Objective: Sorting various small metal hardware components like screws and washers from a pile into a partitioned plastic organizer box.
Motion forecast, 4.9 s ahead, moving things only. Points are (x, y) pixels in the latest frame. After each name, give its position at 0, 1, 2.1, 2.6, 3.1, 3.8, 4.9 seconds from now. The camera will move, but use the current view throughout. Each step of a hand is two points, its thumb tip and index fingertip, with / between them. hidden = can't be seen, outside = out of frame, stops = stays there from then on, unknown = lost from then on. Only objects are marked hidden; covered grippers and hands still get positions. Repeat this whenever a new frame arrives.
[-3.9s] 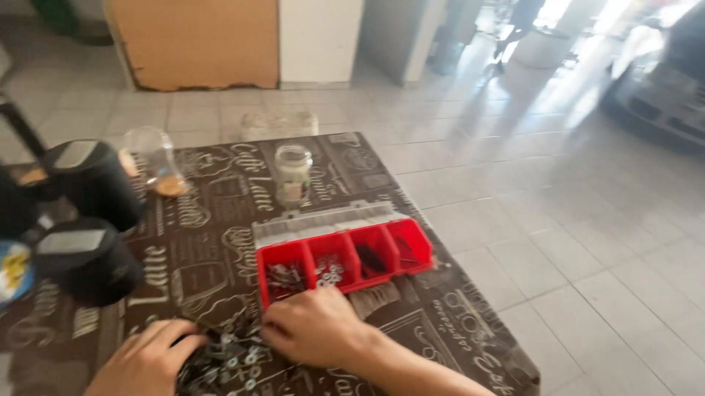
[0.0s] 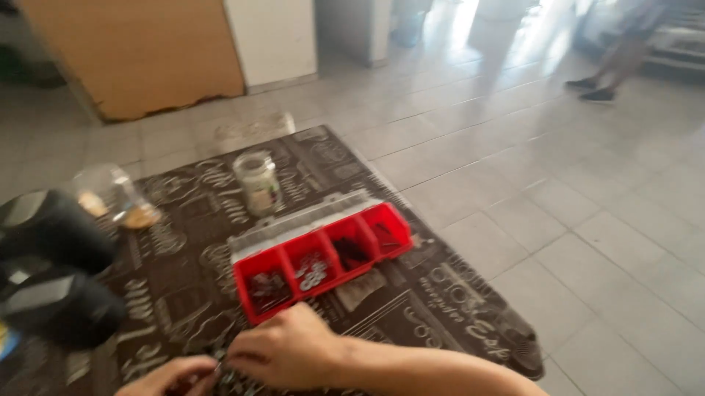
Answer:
short silver screw: hidden hidden outside (245, 294) (246, 290) hidden hidden
left hand: (210, 371)/(215, 358) outside outside (118, 393)/(103, 388) (108, 390)/(106, 389) outside/(211, 378) (111, 363)/(122, 356)
right hand: (231, 356)/(231, 357) (264, 291)/(270, 285) outside (255, 301)/(268, 303) (252, 295)/(256, 295) (218, 380)/(207, 364) (329, 215)/(337, 216)

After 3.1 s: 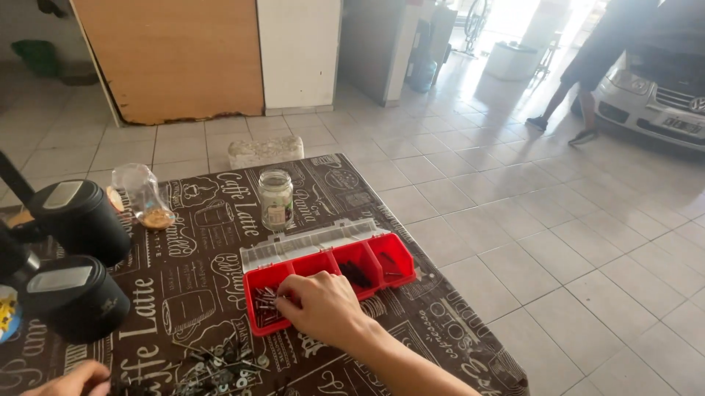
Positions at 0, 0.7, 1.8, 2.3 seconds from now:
left hand: (111, 383)/(109, 381) outside/(233, 372) (145, 345)/(152, 341) (175, 376)/(202, 350)
right hand: (278, 298)/(278, 299) (240, 375)/(230, 359) (355, 232)/(360, 234) (243, 375)/(244, 351)

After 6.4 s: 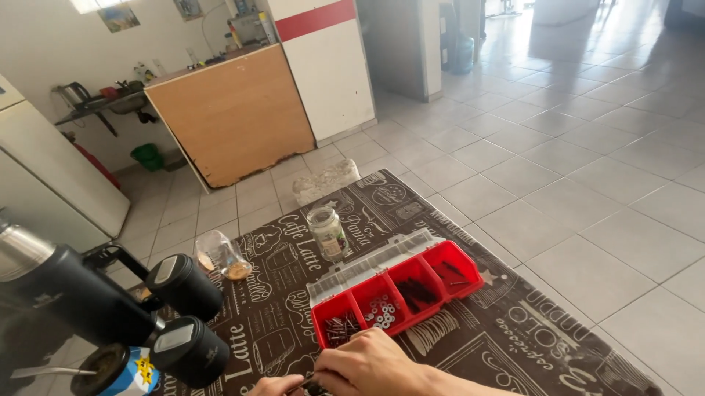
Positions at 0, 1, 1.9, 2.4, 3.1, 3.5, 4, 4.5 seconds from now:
long brass screw: (307, 381) (342, 310) (405, 264) hidden hidden hidden hidden hidden
silver screw: hidden hidden hidden (296, 386) (306, 388) (262, 372) hidden hidden
left hand: (302, 394)/(303, 371) (242, 388)/(246, 385) outside outside/(289, 382) outside/(298, 385) (263, 389)/(262, 380) outside/(314, 386) outside/(314, 384)
right hand: (313, 372)/(324, 374) (360, 309)/(361, 307) (408, 264)/(405, 272) (431, 245)/(433, 252) (319, 386)/(313, 378) (340, 377)/(342, 369) (343, 388)/(359, 391) (326, 390)/(326, 376)

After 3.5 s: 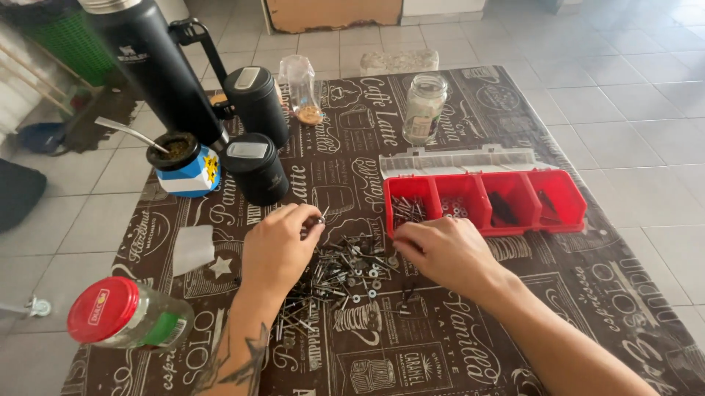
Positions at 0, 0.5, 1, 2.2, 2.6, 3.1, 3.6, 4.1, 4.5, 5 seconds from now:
long brass screw: hidden hidden hidden hidden (377, 258) (389, 245) (386, 247) hidden hidden hidden
left hand: (321, 229)/(321, 221) (373, 261)/(371, 247) (378, 258)/(375, 245) (359, 259)/(365, 259) (374, 263)/(374, 248) (377, 253)/(381, 251) (377, 257)/(376, 255) (328, 217)/(326, 214) (329, 219)/(330, 215) (335, 224)/(334, 219)
right hand: (398, 250)/(399, 244) (394, 260)/(407, 268) (384, 255)/(387, 243) (382, 274)/(382, 267) (380, 262)/(370, 253) (389, 258)/(379, 245) (393, 255)/(391, 246) (522, 169)/(513, 167) (544, 188)/(534, 179) (533, 166)/(538, 156)

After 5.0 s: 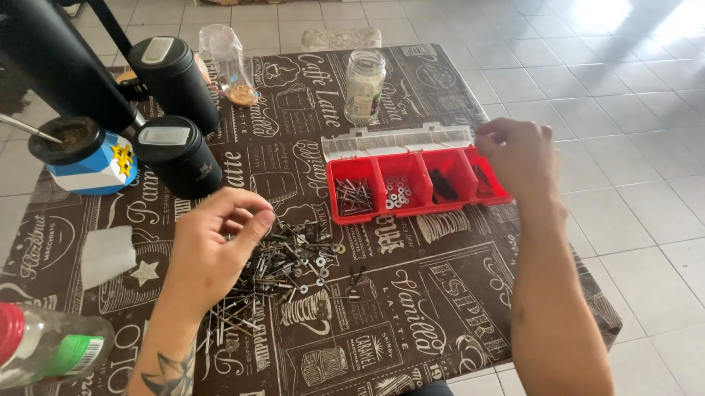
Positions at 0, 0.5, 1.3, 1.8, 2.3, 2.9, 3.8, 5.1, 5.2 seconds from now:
long brass screw: hidden hidden hidden hidden (308, 246) (314, 241) (479, 167) hidden hidden
left hand: (273, 216)/(272, 210) (264, 272)/(270, 277) (266, 279)/(276, 284) (279, 270)/(276, 278) (299, 235)/(306, 226) (320, 265)/(319, 265) (269, 232)/(271, 240) (256, 254)/(257, 254) (256, 252)/(257, 255)
right hand: (470, 144)/(474, 134) (346, 233)/(340, 213) (338, 245)/(342, 236) (333, 250)/(337, 240) (318, 263)/(306, 256) (319, 255)/(310, 226) (486, 162)/(499, 182) (330, 258)/(340, 256) (330, 257)/(340, 255)

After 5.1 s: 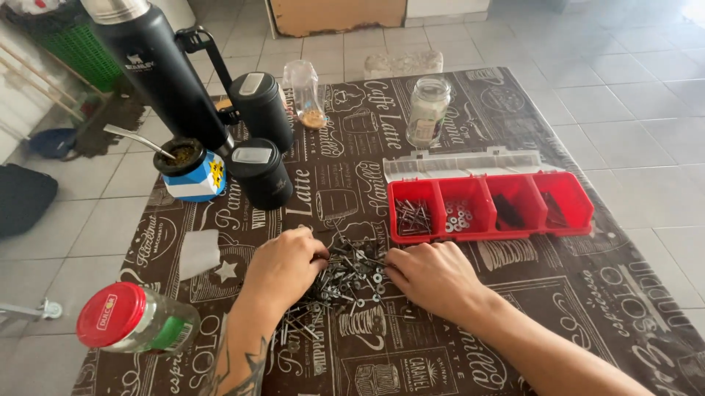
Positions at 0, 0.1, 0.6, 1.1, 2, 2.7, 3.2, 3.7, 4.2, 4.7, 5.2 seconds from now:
long metal screw: hidden hidden hidden (378, 258) (515, 154) (568, 179) hidden hidden hidden hidden hidden
left hand: (323, 264)/(324, 264) (323, 261)/(324, 265) (328, 258)/(323, 257) (372, 279)/(371, 274) (362, 263)/(361, 252) (353, 273)/(361, 263) (364, 260)/(373, 240) (357, 263)/(370, 265) (380, 269)/(380, 261) (382, 260)/(381, 252) (386, 267)/(385, 258)
right hand: (391, 274)/(401, 273) (392, 273)/(401, 272) (389, 267)/(392, 258) (379, 276)/(387, 275) (513, 159)/(514, 141) (569, 189)/(559, 178) (495, 181)/(498, 160) (409, 243)/(407, 226) (401, 258)/(402, 256) (391, 254)/(392, 250) (382, 271)/(380, 259)

